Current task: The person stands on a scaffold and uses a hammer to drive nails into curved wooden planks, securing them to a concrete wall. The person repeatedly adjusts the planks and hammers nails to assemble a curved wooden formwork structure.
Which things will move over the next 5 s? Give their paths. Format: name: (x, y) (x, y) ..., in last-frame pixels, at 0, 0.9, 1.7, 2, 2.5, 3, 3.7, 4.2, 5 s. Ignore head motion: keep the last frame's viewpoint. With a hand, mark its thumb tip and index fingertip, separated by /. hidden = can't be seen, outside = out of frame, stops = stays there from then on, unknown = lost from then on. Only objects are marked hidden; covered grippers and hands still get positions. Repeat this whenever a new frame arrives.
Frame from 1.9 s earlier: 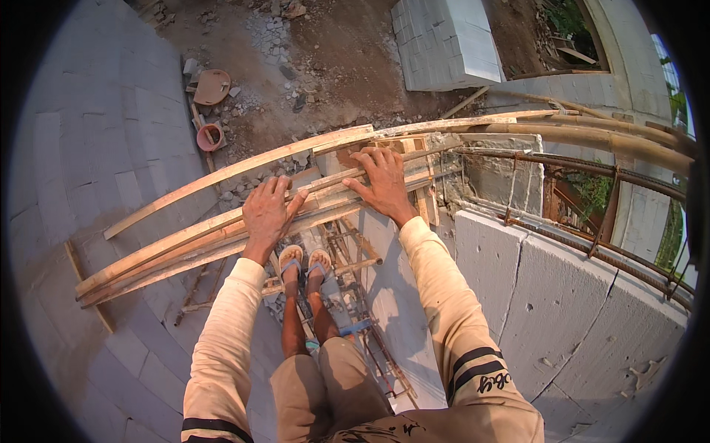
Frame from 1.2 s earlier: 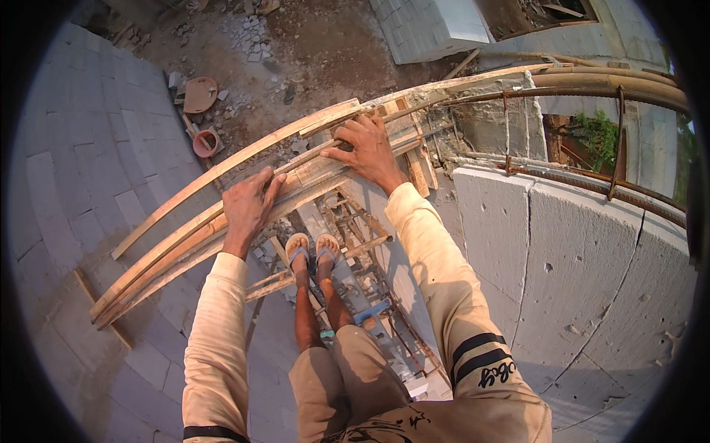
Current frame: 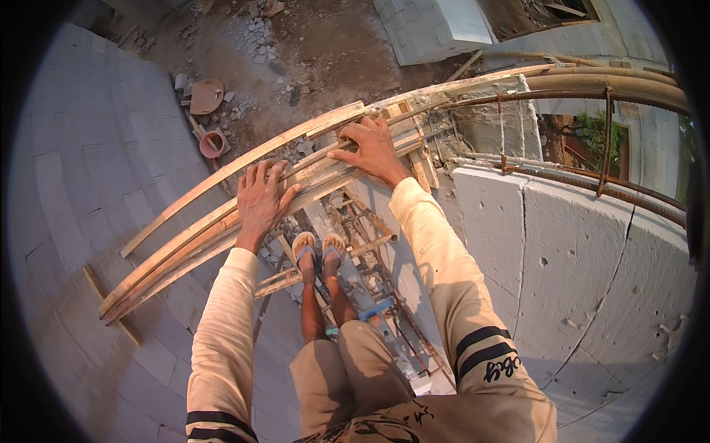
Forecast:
long rusty steel rebar rod: (300, 166) (279, 194) (281, 189) (280, 179) (289, 175) (276, 182) (282, 178) (281, 163) (265, 195)
left hand: (298, 188)/(282, 164) (318, 205)/(300, 161) (315, 194)/(296, 161) (312, 197)/(293, 164) (307, 195)/(291, 162) (302, 186)/(283, 164) (293, 182)/(283, 170) (276, 175)/(265, 175) (290, 190)/(278, 189)
right hand: (331, 155)/(344, 139) (353, 241)/(358, 233) (364, 145)/(369, 132) (340, 148)/(345, 132) (340, 155)/(343, 134) (376, 147)/(383, 128) (390, 183)/(396, 171) (393, 185)/(398, 172) (435, 146)/(436, 122)

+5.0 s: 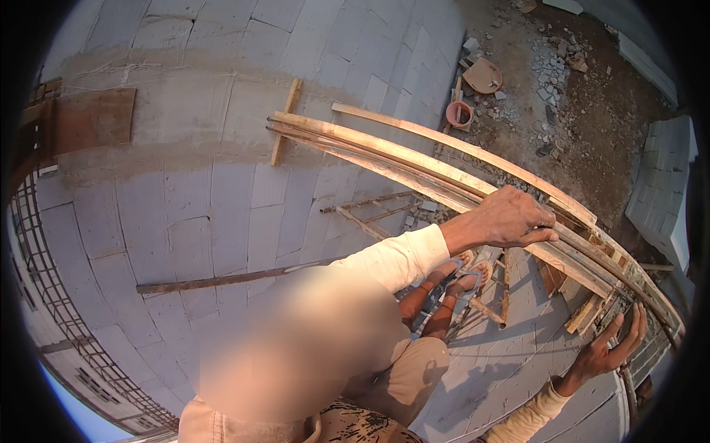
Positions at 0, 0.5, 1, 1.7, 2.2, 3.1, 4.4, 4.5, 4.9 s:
long rusty steel rebar rod: (532, 219) (532, 203) (535, 201) (544, 192) (591, 204) (521, 157) (467, 207) stops
left hand: (553, 238)/(541, 226) (558, 223)/(551, 210) (566, 227)/(558, 213) (578, 240)/(572, 225) (569, 188)/(567, 175) (497, 145)/(475, 129) (455, 219)/(440, 205) (454, 218)/(437, 204) (451, 217)/(434, 203)
right hand: (626, 313)/(639, 300) (600, 239)/(608, 235) (613, 244)/(618, 237) (623, 260)/(628, 254) (603, 223)/(615, 227) (591, 254)/(599, 254) (573, 294)/(582, 298) (572, 292)/(582, 296) (572, 289)/(582, 288)

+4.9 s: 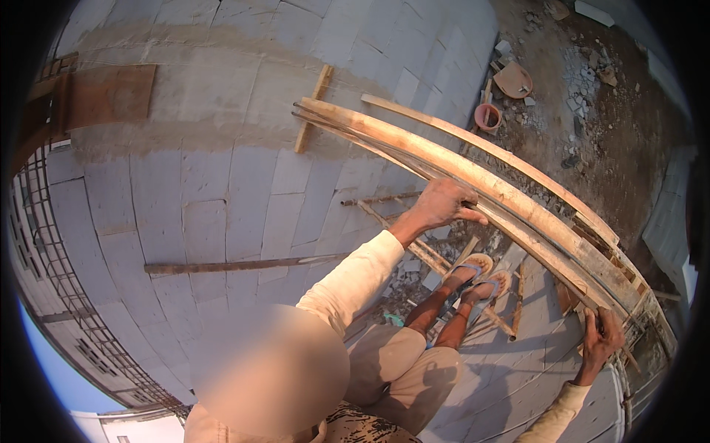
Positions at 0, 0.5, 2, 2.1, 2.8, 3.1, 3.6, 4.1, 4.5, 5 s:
long rusty steel rebar rod: (496, 214) (499, 203) (550, 241) (551, 240) (554, 238) (548, 234) (552, 227) (546, 225) (552, 221) (548, 229)
left hand: (481, 224)/(464, 207) (488, 197)/(469, 185) (472, 189)/(461, 177) (471, 189)/(460, 177) (542, 233)/(543, 220) (549, 229)/(536, 224) (548, 221)/(532, 215) (547, 219)/(532, 213) (548, 222)/(546, 213) (548, 229)/(545, 217)
right hand: (591, 312)/(601, 312) (602, 276)/(609, 273) (581, 264)/(589, 263) (580, 264)/(588, 263) (575, 256)/(584, 254) (575, 252)/(586, 252) (577, 251)/(586, 251) (575, 248)/(583, 248) (578, 249)/(591, 245) (583, 286)/(596, 282)

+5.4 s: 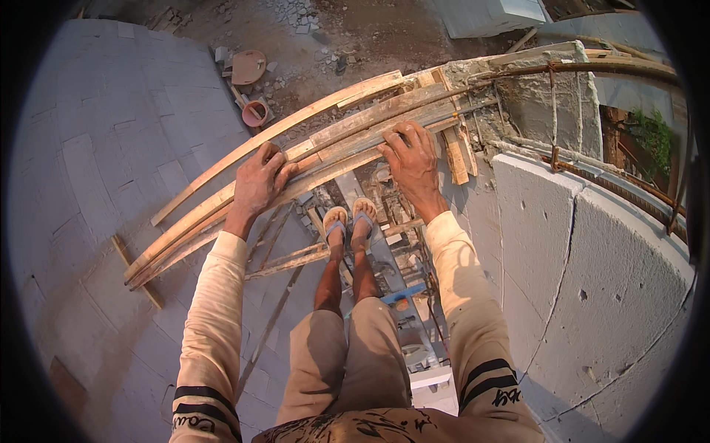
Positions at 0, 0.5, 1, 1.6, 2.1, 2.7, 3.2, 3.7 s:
left hand: (294, 168)/(283, 163) (310, 166)/(294, 151) (314, 161)/(293, 149) (319, 160)/(301, 142) (310, 162)/(293, 147) (299, 164)/(284, 150) (294, 166)/(281, 144) (285, 154)/(271, 137)
right hand: (383, 148)/(387, 135) (395, 147)/(398, 132) (401, 145)/(403, 132) (404, 147)/(406, 133) (396, 148)/(401, 129) (415, 112)/(438, 98) (417, 233)/(426, 223) (354, 320)/(364, 312)

